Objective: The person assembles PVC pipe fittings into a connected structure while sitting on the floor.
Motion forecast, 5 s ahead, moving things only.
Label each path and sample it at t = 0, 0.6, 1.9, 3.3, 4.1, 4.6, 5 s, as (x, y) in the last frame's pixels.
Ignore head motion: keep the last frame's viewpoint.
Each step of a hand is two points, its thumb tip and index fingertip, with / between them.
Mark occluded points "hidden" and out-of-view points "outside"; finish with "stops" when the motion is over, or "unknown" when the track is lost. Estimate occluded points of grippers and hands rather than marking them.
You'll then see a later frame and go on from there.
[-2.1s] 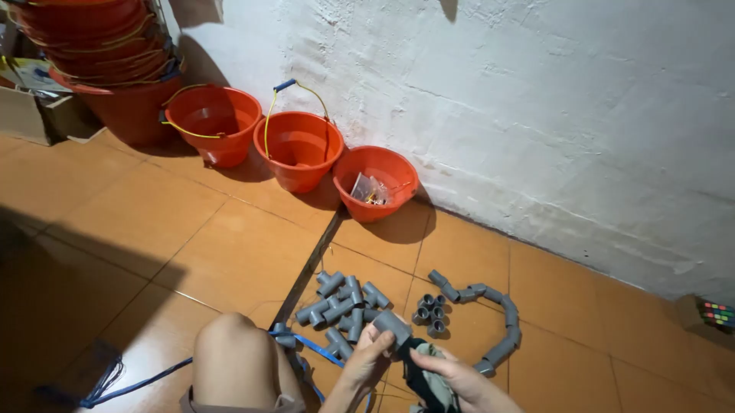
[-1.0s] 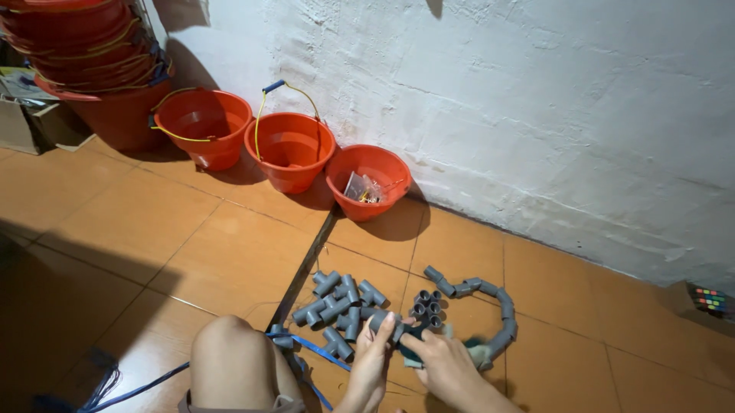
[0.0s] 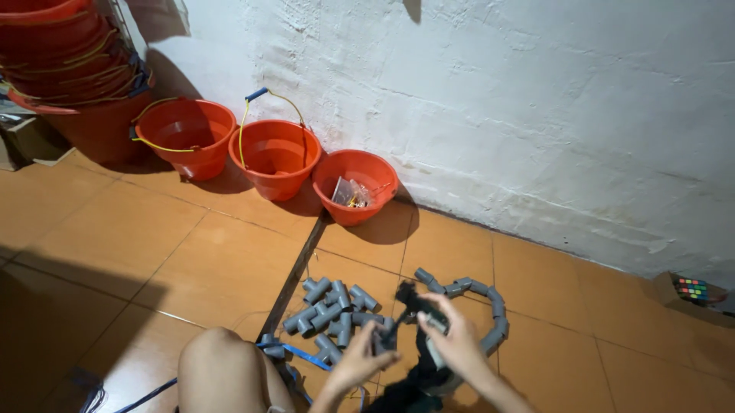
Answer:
short gray PVC pipe fitting: (384, 338) (382, 340) (381, 333) (378, 341) (375, 360) (378, 341) (387, 337)
dark green and gray cloth: (427, 350) (408, 356) (412, 346) (402, 346) (402, 370) (404, 360) (416, 370)
left hand: (399, 354)/(390, 339) (393, 348)/(398, 336) (384, 318)/(384, 335) (383, 325)/(385, 339) (378, 318)/(388, 342) (380, 321)/(379, 344) (391, 334)/(392, 331)
right hand: (420, 320)/(420, 293) (411, 368)/(398, 361) (415, 374)/(389, 341) (396, 355)/(390, 335) (392, 382)/(373, 363) (406, 373)/(388, 353) (400, 352)/(393, 351)

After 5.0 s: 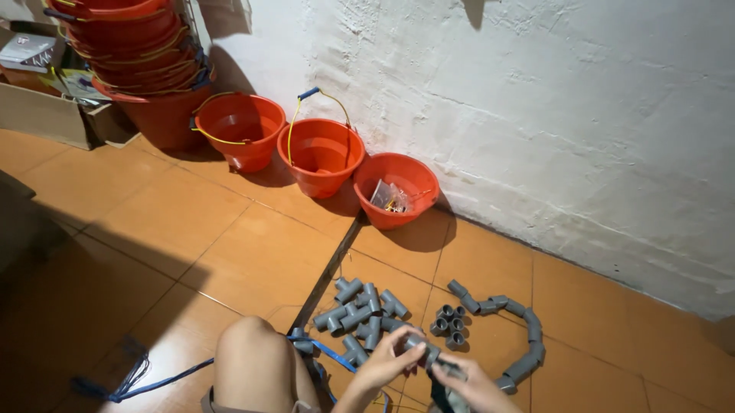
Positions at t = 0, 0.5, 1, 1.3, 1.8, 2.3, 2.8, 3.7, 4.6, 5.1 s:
short gray PVC pipe fitting: (421, 349) (415, 350) (390, 323) (427, 342) (413, 350) (417, 357) (415, 347) (403, 333) (422, 341) (420, 347)
dark green and gray cloth: (449, 388) (479, 371) (451, 383) (473, 351) (440, 383) (487, 364) (449, 380) (468, 372) (455, 391) (451, 370)
left hand: (427, 347)/(426, 343) (412, 332)/(415, 347) (381, 311)/(395, 323) (417, 333)/(432, 349) (419, 335)/(422, 347) (424, 342)/(421, 355) (419, 334)/(421, 346) (393, 322)/(403, 319) (425, 341)/(420, 324) (423, 338)/(420, 339)
right hand: (434, 366)/(425, 363) (451, 387)/(428, 359) (461, 378)/(437, 350) (465, 336)/(461, 310) (425, 378)/(413, 367) (453, 403)/(431, 377) (437, 381)/(427, 358) (460, 351)/(451, 322) (435, 364)/(430, 358) (451, 385)/(435, 370)

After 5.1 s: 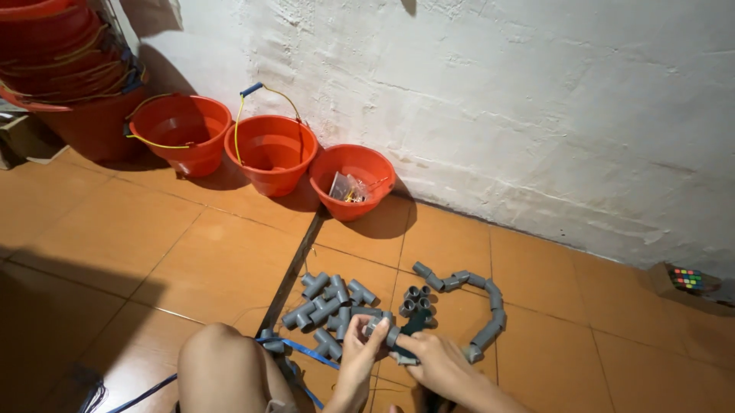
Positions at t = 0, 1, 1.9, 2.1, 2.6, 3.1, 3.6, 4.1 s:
short gray PVC pipe fitting: (382, 332) (388, 340) (398, 354) (390, 370) (372, 344) (400, 354) (373, 361) (377, 334)
dark green and gray cloth: (413, 348) (446, 339) (440, 393) (424, 403) (439, 371) (410, 342) (397, 365) (418, 352)
left hand: (384, 322)/(382, 324) (387, 322)/(390, 338) (411, 352)/(408, 347) (405, 344)/(380, 374) (362, 307)/(386, 337) (385, 320)/(414, 337) (370, 326)/(379, 342) (363, 325)/(384, 317)
right hand: (415, 362)/(398, 351) (425, 359)/(398, 355) (413, 372)/(406, 373) (401, 392)/(408, 393) (437, 330)/(413, 314) (406, 334)/(390, 314) (400, 371)/(378, 360) (413, 346)/(396, 331)

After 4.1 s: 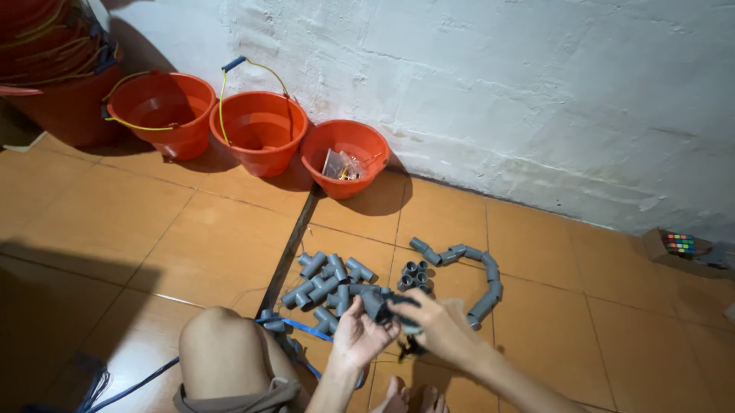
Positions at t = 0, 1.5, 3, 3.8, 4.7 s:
short gray PVC pipe fitting: (373, 305) (398, 330) (401, 327) (382, 317) (373, 328)
dark green and gray cloth: (413, 321) (413, 331) (414, 325) (413, 346) (402, 353)
left hand: (358, 297)/(379, 289) (390, 314)/(404, 320) (395, 317)/(404, 316) (378, 292)/(392, 301) (377, 302)/(377, 322)
right hand: (408, 316)/(391, 302) (419, 329)/(409, 308) (414, 320)/(403, 307) (403, 325)/(397, 312) (413, 350)/(392, 346)

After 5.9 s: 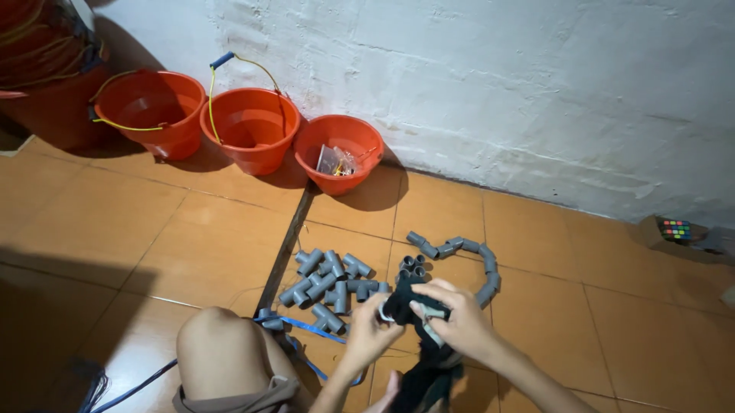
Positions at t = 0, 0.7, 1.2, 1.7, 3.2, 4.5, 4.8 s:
short gray PVC pipe fitting: (386, 312) (385, 329) (381, 335) (384, 329) (372, 321) (385, 348) (395, 321)
dark green and gray cloth: (428, 338) (425, 364) (402, 334) (392, 345) (447, 369) (439, 384) (439, 384)
left hand: (401, 324)/(401, 307) (381, 340)/(382, 324) (393, 346)/(397, 339) (384, 289)/(402, 302) (367, 309)/(376, 311) (380, 331)/(388, 336) (391, 307)/(401, 313)
right hand: (420, 312)/(410, 292) (402, 341)/(399, 339) (420, 333)/(397, 329) (417, 340)/(388, 318) (458, 392)/(465, 394) (403, 354)/(402, 351) (406, 345)/(399, 340)

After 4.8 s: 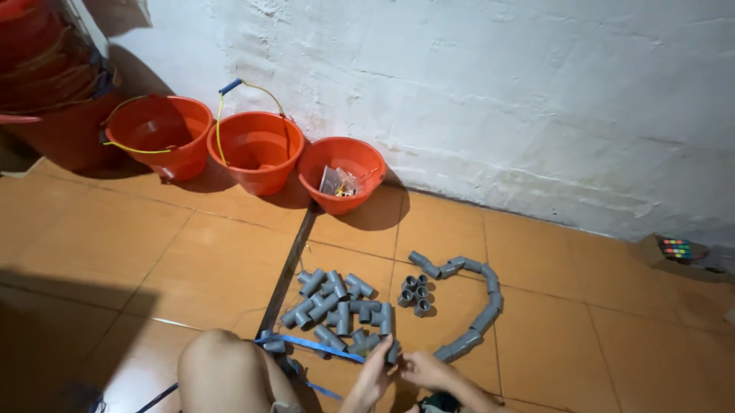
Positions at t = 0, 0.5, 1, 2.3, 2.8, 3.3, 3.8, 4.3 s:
short gray PVC pipe fitting: (393, 351) (382, 299) (386, 303) (421, 328) (423, 335) (428, 366) (417, 368) (431, 354)
yellow rubber band: hidden (419, 327) (421, 311) (420, 322) (418, 328) hidden hidden hidden
left hand: (388, 336)/(399, 343) (364, 292)/(385, 288) (376, 300)/(377, 298) (411, 321)/(412, 320) (416, 334)/(418, 333) (430, 330)/(432, 336) (414, 336)/(414, 340) (397, 347)/(392, 353)
right hand: (405, 376)/(397, 371) (428, 331)/(431, 340) (429, 324)/(426, 332) (430, 343)/(420, 337) (425, 346)/(421, 309) (418, 373)/(418, 351) (412, 375)/(413, 376) (438, 368)/(423, 346)

